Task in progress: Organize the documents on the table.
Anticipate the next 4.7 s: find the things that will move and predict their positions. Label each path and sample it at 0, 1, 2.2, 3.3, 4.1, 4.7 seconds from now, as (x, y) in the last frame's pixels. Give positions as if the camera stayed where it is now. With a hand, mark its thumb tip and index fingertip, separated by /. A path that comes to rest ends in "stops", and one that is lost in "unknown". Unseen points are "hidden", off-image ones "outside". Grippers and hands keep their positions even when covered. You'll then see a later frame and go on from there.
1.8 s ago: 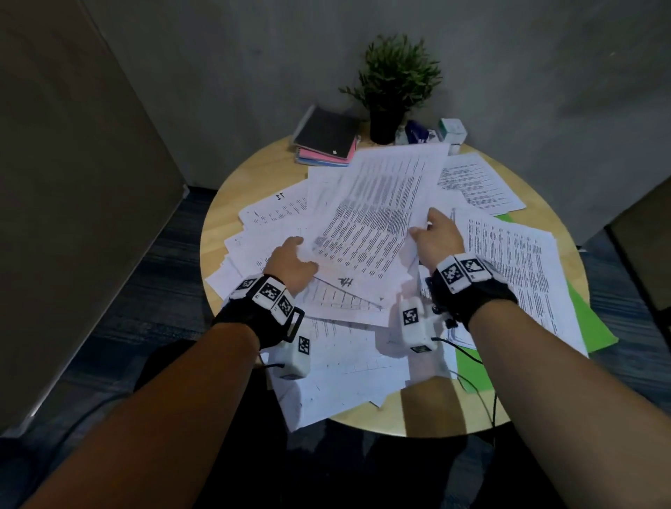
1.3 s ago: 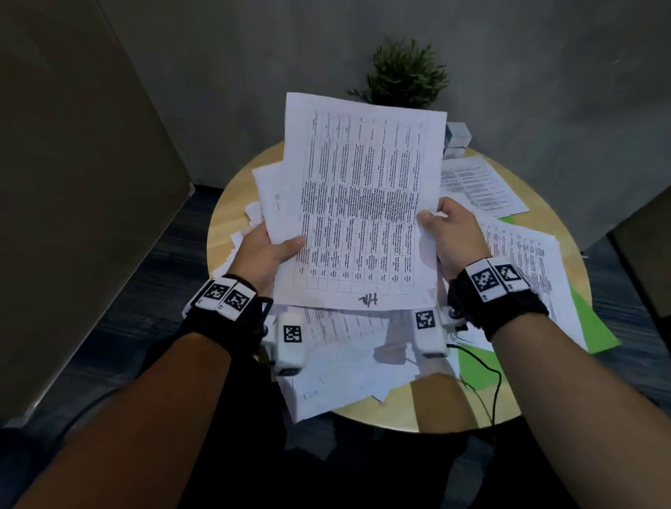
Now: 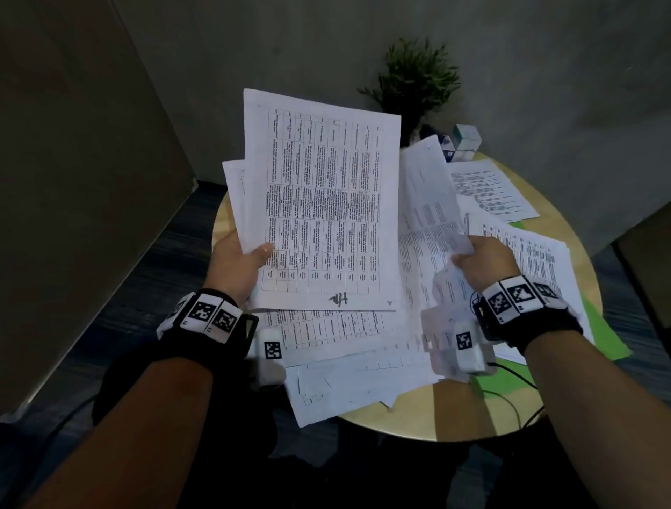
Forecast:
paper stack with scribbled HR label: (323, 203) (341, 207) (311, 200) (411, 196) (404, 186) (389, 228)
left hand: (268, 245)/(269, 225) (275, 249)/(277, 217) (254, 237)/(245, 211) (337, 231)/(340, 202) (328, 200)/(305, 163) (325, 239)/(322, 219)
right hand: (457, 253)/(455, 248) (406, 216)/(389, 213) (453, 245)/(445, 254) (492, 215)/(492, 199) (482, 197)/(494, 166) (455, 239)/(460, 210)

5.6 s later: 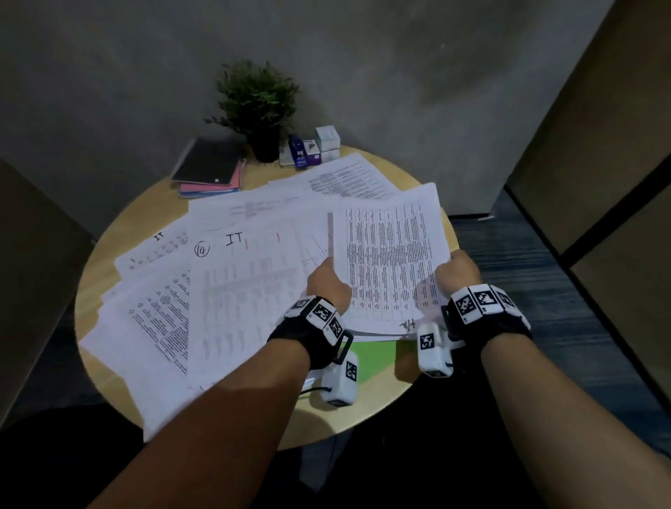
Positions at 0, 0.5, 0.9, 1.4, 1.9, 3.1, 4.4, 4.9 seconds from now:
paper stack with scribbled HR label: (388, 258) (384, 272) (370, 271) stops
paper stack labeled 10 IT: (250, 294) (250, 294) (250, 294) (248, 293) (148, 269) (173, 286) (176, 277) (172, 276)
left hand: (334, 285)/(332, 259) (341, 270)/(330, 248) (188, 292)/(183, 273) (195, 329)/(181, 306) (98, 313)/(88, 286) (108, 302)/(115, 283) (108, 302)/(109, 283) (109, 303)/(106, 273)
right hand: (448, 270)/(449, 266) (409, 260)/(427, 257) (292, 284)/(312, 273) (298, 278)/(297, 273) (247, 267)/(258, 273) (199, 267)/(186, 250) (240, 219)/(224, 202) (220, 216)/(203, 211)

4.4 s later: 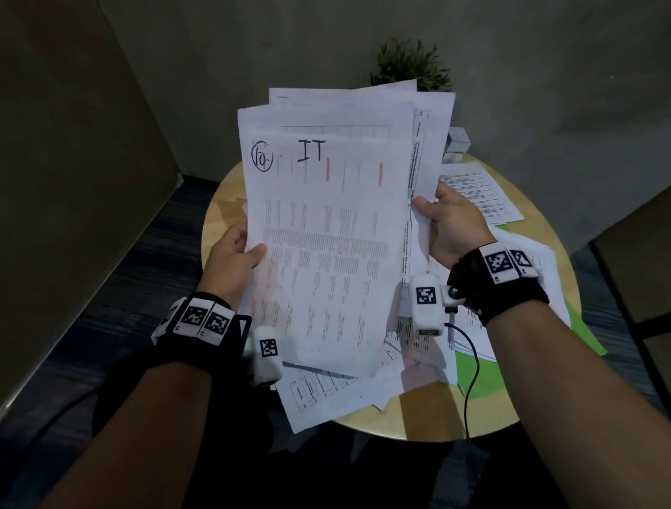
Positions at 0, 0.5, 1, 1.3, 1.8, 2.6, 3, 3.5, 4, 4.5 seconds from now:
paper stack labeled 10 IT: (325, 241) (319, 237) (275, 220) (280, 221) (278, 207) (319, 208) (396, 245) (419, 257) (423, 247) (411, 239)
left hand: (261, 246)/(265, 229) (263, 249)/(266, 218) (215, 237)/(220, 214) (224, 235)/(225, 213) (228, 229)/(229, 210) (255, 231)/(252, 198) (300, 244)/(309, 205) (328, 251)/(342, 222) (337, 246)/(326, 216) (322, 245)/(319, 226)
right hand: (414, 204)/(402, 182) (389, 194)/(370, 184) (375, 246)/(364, 210) (373, 230)/(364, 195) (401, 175)/(387, 169) (495, 101)/(494, 76) (499, 153)/(490, 131) (474, 236)/(471, 212) (458, 244)/(472, 227) (448, 256)/(451, 233)

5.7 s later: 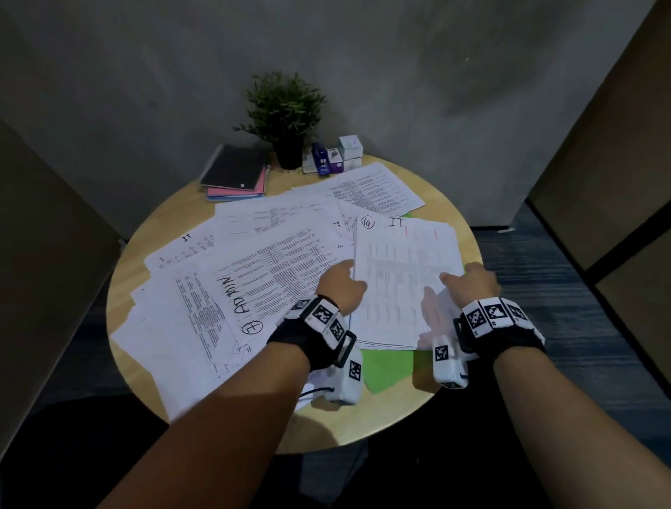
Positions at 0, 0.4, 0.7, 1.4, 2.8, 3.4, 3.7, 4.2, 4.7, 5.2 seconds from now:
paper stack labeled 10 IT: (405, 281) (390, 271) stops
paper stack with 7 ADMIN sheet: (278, 275) (278, 275) (268, 276) (208, 246) (284, 228) (182, 222) (154, 219) (149, 218) (144, 223) (184, 240)
left hand: (359, 282)/(347, 261) (234, 280)/(224, 265) (233, 312)/(203, 300) (117, 230)/(127, 215) (200, 278)/(204, 262) (130, 287)/(112, 255) (111, 286)/(99, 261) (114, 287)/(103, 264) (112, 287)/(101, 263) (134, 276)/(122, 253)
right hand: (442, 277)/(464, 275) (323, 272)/(332, 261) (273, 319)/(278, 308) (261, 215)/(270, 189) (335, 235)/(335, 223) (252, 221)/(255, 219) (288, 296)/(314, 289) (300, 296)/(332, 267) (320, 198)/(318, 188) (243, 217)/(255, 198)

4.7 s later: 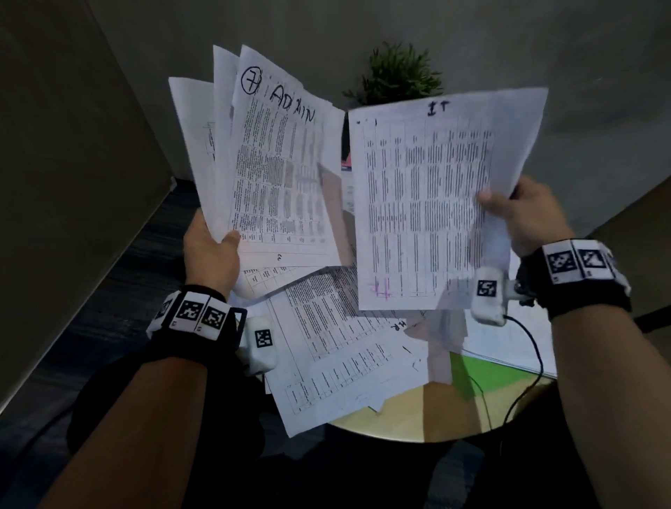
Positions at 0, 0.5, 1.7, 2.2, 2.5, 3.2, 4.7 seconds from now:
paper stack with 7 ADMIN sheet: (278, 173) (320, 202) (290, 187) (306, 194) (351, 202) (412, 220) (377, 227)
left hand: (235, 232)/(226, 204) (266, 226)/(264, 200) (247, 235)/(235, 199) (255, 242)/(246, 210) (284, 244)/(291, 210) (334, 248)/(331, 220) (322, 236)/(310, 216)
right hand: (476, 193)/(473, 181) (381, 192)/(397, 176) (428, 235)/(428, 226) (462, 254)/(453, 257) (514, 213)/(508, 197) (532, 206)/(511, 194) (436, 245)/(440, 238)

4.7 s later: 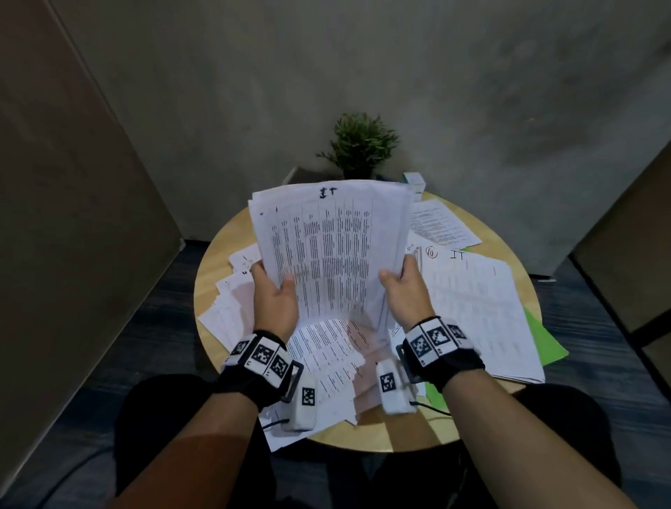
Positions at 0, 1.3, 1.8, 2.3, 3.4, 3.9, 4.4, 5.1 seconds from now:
paper stack with 7 ADMIN sheet: (333, 257) (463, 293) (471, 301) stops
paper stack labeled H.R.: (320, 346) (320, 346) (320, 346) (305, 316) (293, 255) (279, 257) (294, 250) (253, 242)
left hand: (287, 268)/(277, 253) (418, 303)/(419, 284) (424, 304)/(409, 281) (272, 312)/(263, 298) (243, 279)/(238, 265) (234, 282)/(226, 268) (247, 272)/(248, 256) (210, 266)/(209, 248)
right hand: (384, 266)/(389, 261) (531, 315)/(528, 311) (506, 311)/(519, 307) (362, 312)/(378, 302) (367, 264)/(362, 291) (351, 334)/(361, 320) (359, 255)/(353, 252) (352, 279)/(344, 266)

